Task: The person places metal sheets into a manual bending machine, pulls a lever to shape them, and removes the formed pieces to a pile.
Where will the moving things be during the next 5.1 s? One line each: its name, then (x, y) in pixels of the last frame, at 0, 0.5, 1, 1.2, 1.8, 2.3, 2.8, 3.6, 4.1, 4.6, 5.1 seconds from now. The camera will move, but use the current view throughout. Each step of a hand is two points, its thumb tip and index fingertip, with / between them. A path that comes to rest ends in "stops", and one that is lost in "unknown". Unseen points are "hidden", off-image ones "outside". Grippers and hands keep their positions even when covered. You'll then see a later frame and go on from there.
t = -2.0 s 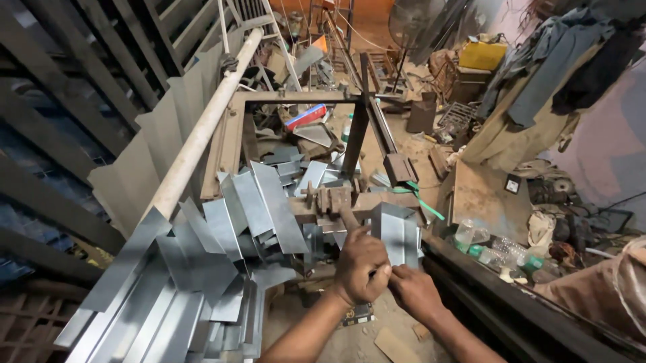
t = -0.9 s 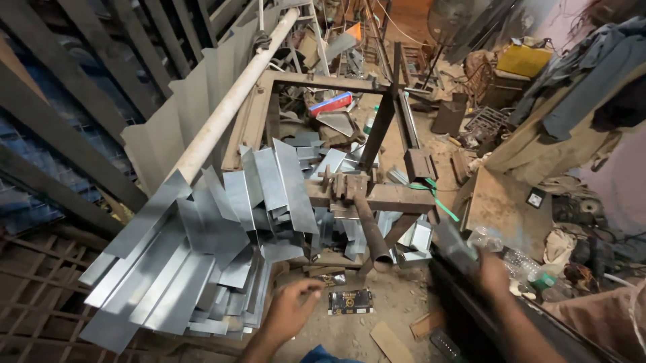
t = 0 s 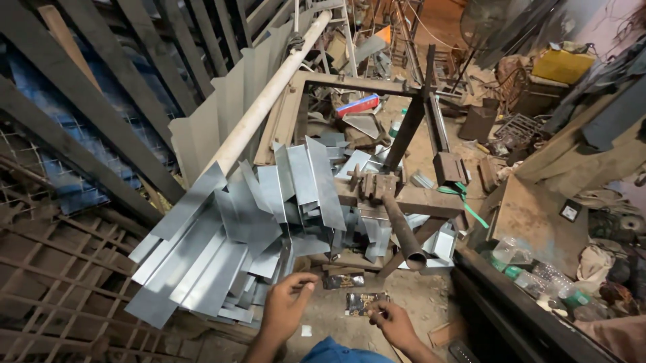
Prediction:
pipe lever handle of the bending machine: (401, 228) (401, 228) (401, 228) (401, 228) (401, 228) (401, 228) (401, 228) (401, 228) (401, 228) (404, 225) (419, 149)
galvanized metal channel sheet: (248, 209) (248, 209) (248, 209) (246, 208) (251, 205) (256, 212) (301, 268) (372, 298) (380, 277) (372, 275) (375, 267)
left hand: (311, 285)/(314, 277) (276, 268)/(278, 260) (257, 208)/(241, 202) (259, 196)/(256, 205) (256, 201)/(252, 201) (253, 202)/(258, 206) (290, 272)/(301, 264) (342, 295)/(334, 286) (362, 286)/(363, 289) (361, 286)/(363, 287) (363, 280)/(361, 279)
right hand: (369, 313)/(369, 311) (368, 323)/(367, 324) (366, 326)/(364, 326) (367, 326)/(365, 326) (369, 326)/(367, 326) (365, 322)/(363, 320) (357, 286)/(334, 253) (392, 295)/(381, 300) (398, 282)/(389, 265) (412, 262)/(419, 221) (420, 130)/(451, 96)

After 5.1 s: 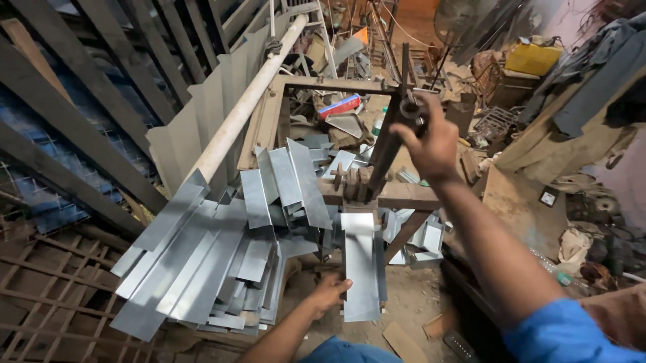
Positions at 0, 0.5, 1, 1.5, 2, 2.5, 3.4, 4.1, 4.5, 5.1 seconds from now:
pipe lever handle of the bending machine: (393, 146) (384, 107) (382, 103) (382, 102) (382, 102) (383, 102) (382, 102) (384, 104) (387, 103) (390, 109)
galvanized metal channel sheet: (362, 266) (363, 253) (363, 245) (362, 246) (363, 247) (359, 246) (360, 242) (360, 237) (362, 231) (360, 228)
left hand: (351, 280)/(349, 279) (350, 266)/(341, 262) (350, 259)/(347, 255) (348, 260)/(344, 255) (347, 260)/(345, 255) (345, 261)/(343, 256) (345, 257)/(344, 251) (346, 253)/(343, 243) (348, 241)/(347, 233) (347, 237)/(341, 228)
right hand: (392, 128)/(417, 94) (381, 84)/(408, 30) (377, 108)/(402, 57) (376, 108)/(400, 60) (375, 108)/(398, 61) (376, 109)/(398, 64) (376, 108)/(396, 67) (380, 113)/(403, 70) (381, 114)/(406, 72) (384, 120)/(409, 79)

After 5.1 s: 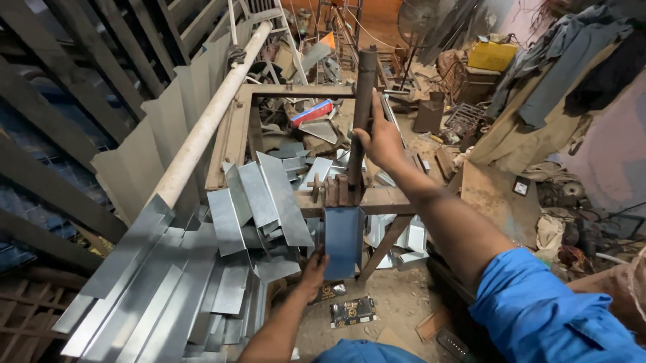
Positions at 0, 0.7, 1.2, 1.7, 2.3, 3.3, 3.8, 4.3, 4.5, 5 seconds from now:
pipe lever handle of the bending machine: (360, 119) (355, 121) (355, 119) (355, 119) (356, 119) (360, 120) (361, 127) (367, 134) (368, 137) (373, 147)
galvanized metal channel sheet: (342, 243) (340, 243) (340, 243) (339, 242) (340, 242) (339, 241) (340, 242) (354, 266) stops
left hand: (329, 254)/(322, 244) (324, 232)/(322, 227) (322, 232)/(321, 226) (323, 232)/(322, 227) (324, 231)/(324, 224) (324, 229)/(324, 224) (350, 260)/(321, 243) (355, 185)/(349, 166) (378, 127)/(362, 105) (404, 91)/(400, 84)
right hand: (355, 132)/(377, 88) (347, 104)/(365, 43) (347, 104)/(365, 43) (349, 101)/(366, 41) (348, 103)/(367, 42) (356, 98)/(376, 48) (362, 77)/(379, 53) (366, 75)/(368, 66) (384, 69)/(371, 79) (399, 93)/(380, 87)

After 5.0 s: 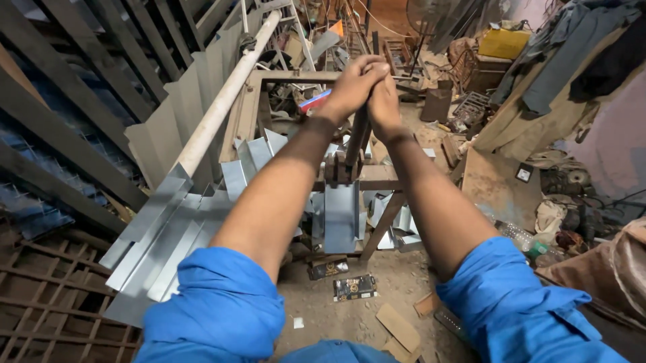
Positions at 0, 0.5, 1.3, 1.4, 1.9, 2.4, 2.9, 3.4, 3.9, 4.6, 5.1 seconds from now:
pipe lever handle of the bending machine: (360, 119) (361, 136) (362, 173) (361, 185) (359, 184) (362, 155) (365, 131) (362, 110) (358, 107) (359, 195) (357, 200)
galvanized metal channel sheet: (341, 218) (341, 218) (341, 218) (341, 218) (341, 218) (342, 215) (350, 211) (346, 203) (346, 197) (373, 271) (349, 277)
left hand: (383, 67)/(383, 63) (380, 103)/(378, 88) (376, 168)/(372, 150) (377, 190)/(372, 168) (378, 193)/(377, 173) (396, 144)/(385, 147) (393, 83)/(388, 95) (384, 49)/(382, 62) (379, 45)/(377, 56) (387, 206)/(378, 209) (344, 256)/(337, 237)
right hand: (382, 71)/(367, 66) (370, 102)/(364, 98) (372, 173)/(372, 154) (369, 188)/(369, 170) (365, 189)/(362, 181) (337, 267)/(337, 232) (342, 241)/(337, 222) (338, 230)/(337, 219) (338, 219)/(338, 217) (389, 280)/(385, 274) (370, 280)/(370, 275)

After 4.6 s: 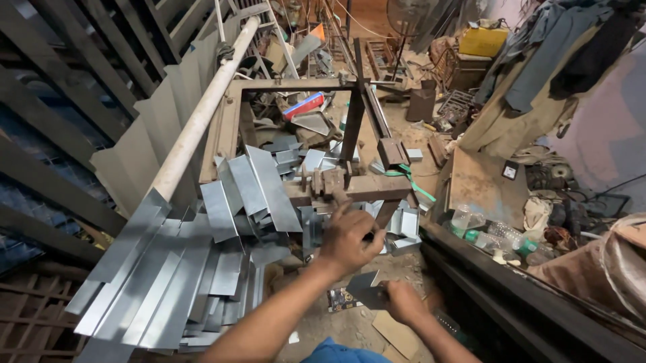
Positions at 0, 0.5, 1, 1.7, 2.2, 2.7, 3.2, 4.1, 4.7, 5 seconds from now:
pipe lever handle of the bending machine: (350, 215) (348, 218) (348, 218) (348, 218) (348, 218) (348, 192) (343, 116) (336, 107) stops
galvanized metal channel sheet: (367, 290) (342, 305) (324, 311) (327, 279) (338, 273) (330, 261) (332, 258) (329, 241) (330, 236) (331, 236)
left hand: (382, 230)/(372, 232) (337, 281)/(329, 258) (327, 301)/(332, 280) (315, 276)/(310, 289) (330, 292)/(330, 291) (326, 286)/(318, 278) (324, 283)/(316, 269) (325, 267)/(321, 257) (321, 263)/(321, 252) (321, 263)/(320, 252)
right hand: (385, 298)/(380, 292) (366, 303)/(365, 298) (366, 320)/(355, 319) (352, 302)/(352, 291) (356, 284)/(362, 266) (354, 205)/(351, 186) (339, 92)/(362, 45) (331, 95)/(340, 33) stops

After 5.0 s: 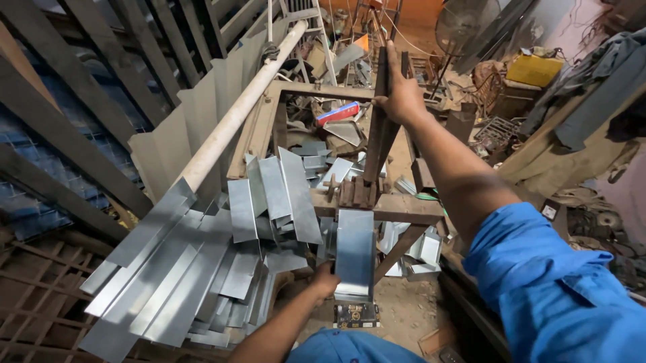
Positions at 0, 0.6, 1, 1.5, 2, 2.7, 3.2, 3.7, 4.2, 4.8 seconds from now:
left hand: (338, 278)/(338, 267) (339, 273)/(338, 263) (333, 273)/(336, 261) (334, 271)/(336, 259) (335, 273)/(336, 260) (333, 272)/(335, 259) (338, 272)/(338, 261) (333, 269)/(334, 254) (332, 268)/(334, 254) (335, 253)/(337, 234)

